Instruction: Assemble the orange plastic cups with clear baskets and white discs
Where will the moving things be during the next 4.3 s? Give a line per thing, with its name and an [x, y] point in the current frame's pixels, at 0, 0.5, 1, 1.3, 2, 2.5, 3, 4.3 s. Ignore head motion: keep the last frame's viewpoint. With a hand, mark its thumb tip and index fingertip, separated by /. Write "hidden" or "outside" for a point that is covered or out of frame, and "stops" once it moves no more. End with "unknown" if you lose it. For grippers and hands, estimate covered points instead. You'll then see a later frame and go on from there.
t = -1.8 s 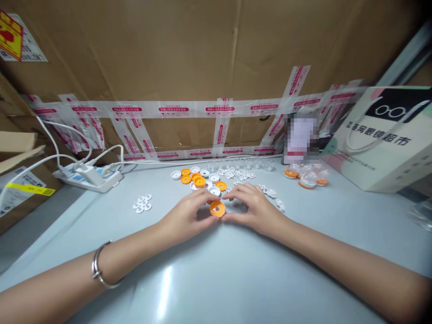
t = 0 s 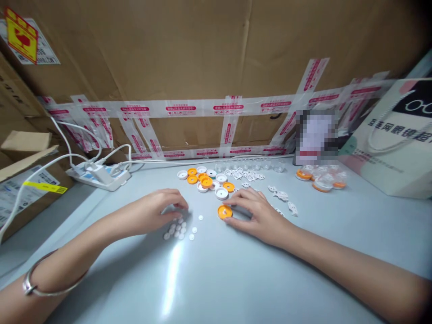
left hand: [184, 211]/[189, 211] [175, 218]/[176, 217] [173, 214]/[176, 218] [196, 203]/[200, 207] [216, 213]/[220, 215] [215, 217]/[222, 216] [209, 208]/[214, 211] [221, 232]/[225, 234]
right hand: [227, 220]/[222, 208] [228, 218]/[224, 209] [227, 219]/[225, 210] [229, 219]/[222, 210] [228, 219]/[221, 210] [227, 218]/[220, 210] [226, 220]/[219, 210] [236, 237]/[224, 234]

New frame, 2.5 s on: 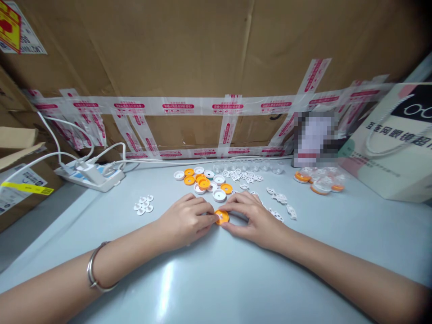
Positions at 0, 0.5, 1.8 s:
left hand: [211, 221]/[219, 220] [206, 212]/[211, 215] [218, 238]/[222, 241]
right hand: [225, 222]/[217, 214] [223, 224]/[216, 214] [234, 244]/[221, 242]

